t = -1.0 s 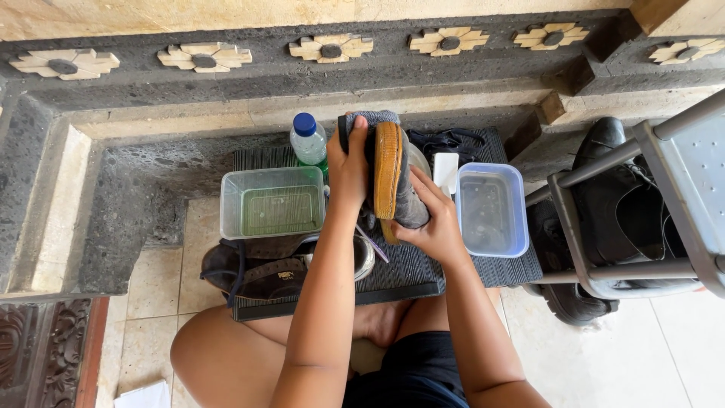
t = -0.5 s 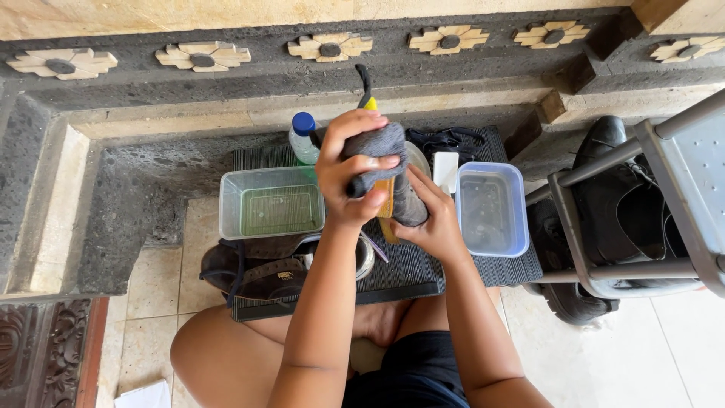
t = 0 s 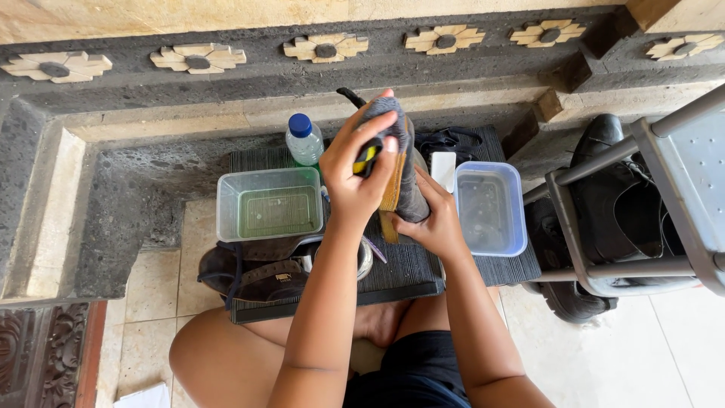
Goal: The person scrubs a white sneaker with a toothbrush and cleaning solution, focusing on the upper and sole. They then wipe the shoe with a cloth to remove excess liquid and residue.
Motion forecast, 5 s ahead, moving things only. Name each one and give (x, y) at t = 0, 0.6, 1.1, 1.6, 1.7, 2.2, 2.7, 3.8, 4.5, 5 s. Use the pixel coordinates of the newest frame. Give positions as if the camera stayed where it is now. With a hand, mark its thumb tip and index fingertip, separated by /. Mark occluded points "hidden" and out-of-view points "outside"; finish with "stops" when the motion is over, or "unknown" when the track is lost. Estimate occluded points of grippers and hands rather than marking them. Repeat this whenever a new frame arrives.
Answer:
grey sneaker with tan sole: (403, 185) (405, 186) (398, 177) (398, 179) (397, 180) (403, 177) (390, 175) (395, 189) (403, 187) (398, 174)
grey and yellow cloth: (378, 131) (389, 123) (368, 159) (368, 169) (366, 150) (379, 146) (361, 172) (367, 129) (394, 131) (368, 125)
left hand: (390, 137)/(395, 116) (404, 136)/(415, 115) (368, 122)/(380, 140) (359, 137)/(373, 152) (352, 106)/(381, 124) (368, 115)/(381, 142) (360, 127)/(372, 149) (394, 143)/(406, 129) (421, 137)/(409, 129) (385, 122)/(384, 116)
right hand: (388, 214)/(403, 162) (391, 212)/(402, 170) (387, 220)/(408, 167) (382, 219)/(402, 168) (382, 219)/(401, 170) (386, 215)/(399, 179) (377, 214)/(395, 164) (380, 205)/(397, 160) (383, 203)/(397, 167) (381, 209)/(393, 176)

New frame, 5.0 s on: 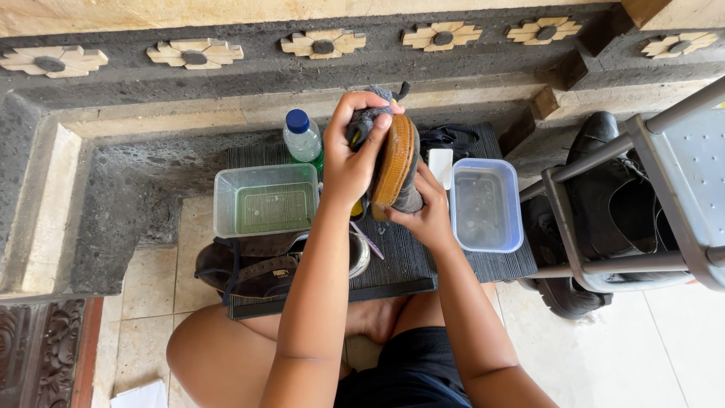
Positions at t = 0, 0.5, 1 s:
grey and yellow cloth: (368, 117) (296, 130) (370, 111)
left hand: (386, 113)/(385, 107) (202, 99)/(235, 80) (390, 110)/(393, 97)

